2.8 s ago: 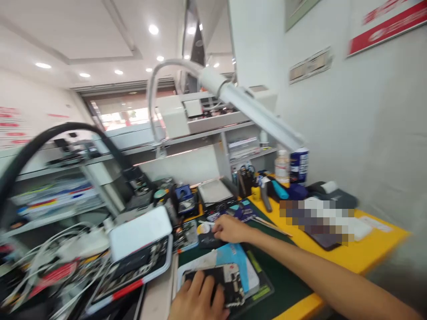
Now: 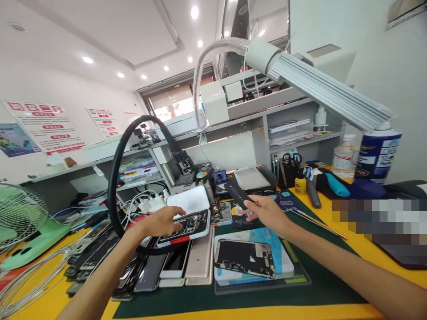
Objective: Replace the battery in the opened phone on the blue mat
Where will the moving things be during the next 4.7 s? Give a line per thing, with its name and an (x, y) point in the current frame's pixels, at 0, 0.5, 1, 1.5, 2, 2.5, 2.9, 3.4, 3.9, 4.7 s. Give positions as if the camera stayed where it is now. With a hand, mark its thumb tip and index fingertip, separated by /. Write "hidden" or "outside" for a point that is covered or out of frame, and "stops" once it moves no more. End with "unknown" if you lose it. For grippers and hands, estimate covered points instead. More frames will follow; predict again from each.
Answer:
black phone battery: (238, 195) (239, 198) (231, 203) (233, 213) (232, 211) (241, 216) (242, 212) (244, 211) (256, 209) (256, 208)
left hand: (185, 220)/(186, 215) (184, 227)/(185, 223) (197, 223)/(197, 219) (221, 211)/(223, 220) (225, 219)/(226, 225) (239, 234)/(239, 239) (179, 229)/(179, 224) (178, 229)/(176, 226) unknown
right hand: (240, 201)/(235, 201) (242, 205)/(235, 201) (235, 213)/(233, 215) (240, 206)/(238, 211) (242, 202)/(242, 206) (240, 208)/(241, 216) (241, 205)/(240, 212) (241, 203)/(241, 210) (243, 208)/(247, 205) (242, 210)/(248, 207)

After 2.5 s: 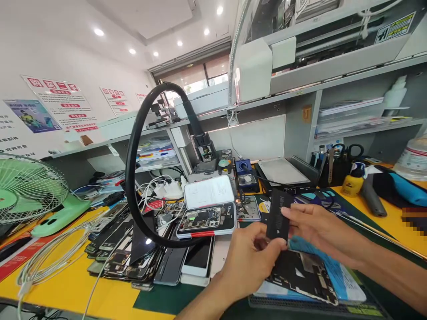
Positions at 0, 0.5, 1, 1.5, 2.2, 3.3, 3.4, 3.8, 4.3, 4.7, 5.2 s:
black phone battery: (280, 218) (282, 214) (283, 212) (304, 213) (303, 210) (418, 109) (386, 130) (272, 202) (245, 202) (215, 213) (216, 215)
black phone battery: (271, 221) (271, 221) (271, 221) (271, 221) (271, 221) (271, 221) (271, 221) (271, 221) (271, 221) (263, 208) (280, 209)
small phone logic board: hidden hidden hidden hidden (265, 199) (244, 203) (238, 201) (234, 197) (229, 196) hidden hidden
left hand: (278, 240)/(274, 244) (197, 221)/(196, 215) (196, 221)/(192, 217) unknown
right hand: (281, 208)/(279, 218) (280, 205)/(278, 212) (279, 202)/(278, 210) (286, 209)/(290, 206) (283, 211)/(290, 207) (412, 106)/(395, 114) (391, 118)/(376, 123) (269, 194)/(278, 196) (262, 203)/(261, 200) (265, 210)/(267, 211) (272, 209)/(266, 208)

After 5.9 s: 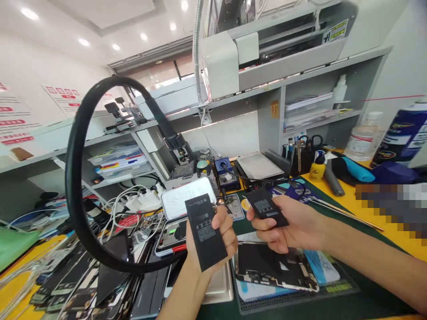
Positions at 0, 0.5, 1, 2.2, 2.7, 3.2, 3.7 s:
black phone battery: (206, 232) (205, 236) (201, 245) (200, 246) (199, 246) (212, 221) (213, 204)
black phone battery: (268, 209) (266, 210) (264, 212) (262, 215) (261, 217) (253, 209) (255, 202)
left hand: (210, 205)/(213, 227) (215, 210)/(213, 232) (219, 213)/(212, 239) (221, 214)/(229, 233) (219, 212)/(209, 238) (213, 211)/(214, 216) (212, 203)/(214, 201)
right hand: (259, 207)/(250, 214) (259, 210)/(249, 217) (255, 207)/(251, 223) (256, 208)/(250, 226) (249, 201)/(253, 235) (252, 205)/(254, 208) (252, 196)/(249, 198)

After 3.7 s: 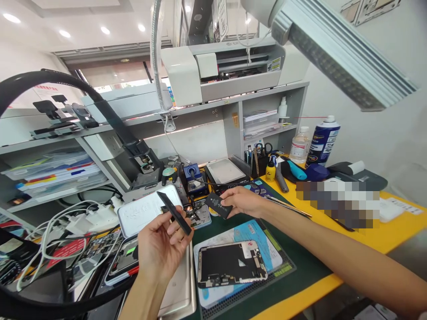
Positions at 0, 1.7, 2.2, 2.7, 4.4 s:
black phone battery: (174, 213) (215, 212) (212, 211) (221, 200) (224, 214)
right hand: (216, 200)/(214, 202) (212, 206)/(214, 206) (211, 210)/(210, 212) (219, 197)/(219, 200) (258, 98)/(256, 102)

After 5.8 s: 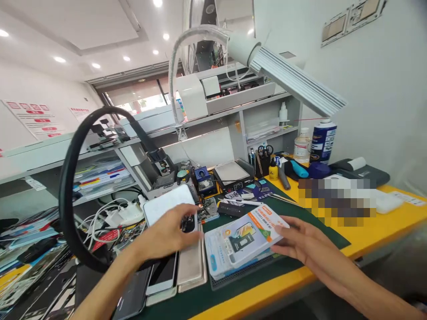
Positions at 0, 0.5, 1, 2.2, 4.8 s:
white and orange packaging box: (252, 233) (259, 244) (258, 242) (237, 246) (271, 231)
left hand: (202, 232)/(202, 211) (250, 262)/(258, 238) (248, 264)/(266, 234) (213, 248)/(192, 207) (265, 243)/(271, 223)
right hand: (267, 223)/(269, 216) (270, 265)/(269, 246) (270, 272)/(256, 222) (234, 198)/(233, 194) (294, 223)/(291, 254)

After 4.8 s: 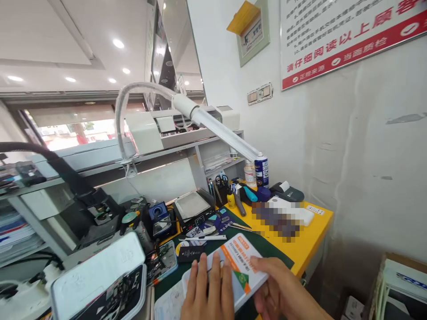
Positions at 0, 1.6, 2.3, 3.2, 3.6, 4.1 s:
white and orange packaging box: (230, 271) (210, 162) hidden hidden hidden hidden
red and white hinged tin: (101, 284) (101, 284) (107, 288) (104, 293) (87, 311) (100, 318)
opened phone chassis: (117, 302) (117, 302) (117, 302) (108, 308) outside outside
left hand: (227, 288)/(230, 261) (193, 206)/(202, 200) outside/(147, 303) (114, 266)/(121, 259) (61, 273)/(74, 267) (53, 286)/(60, 285)
right hand: (247, 257)/(249, 296) (198, 169)/(198, 170) (133, 249)/(134, 241) (133, 249)/(135, 244) (131, 259)/(131, 260) (141, 269)/(129, 280)

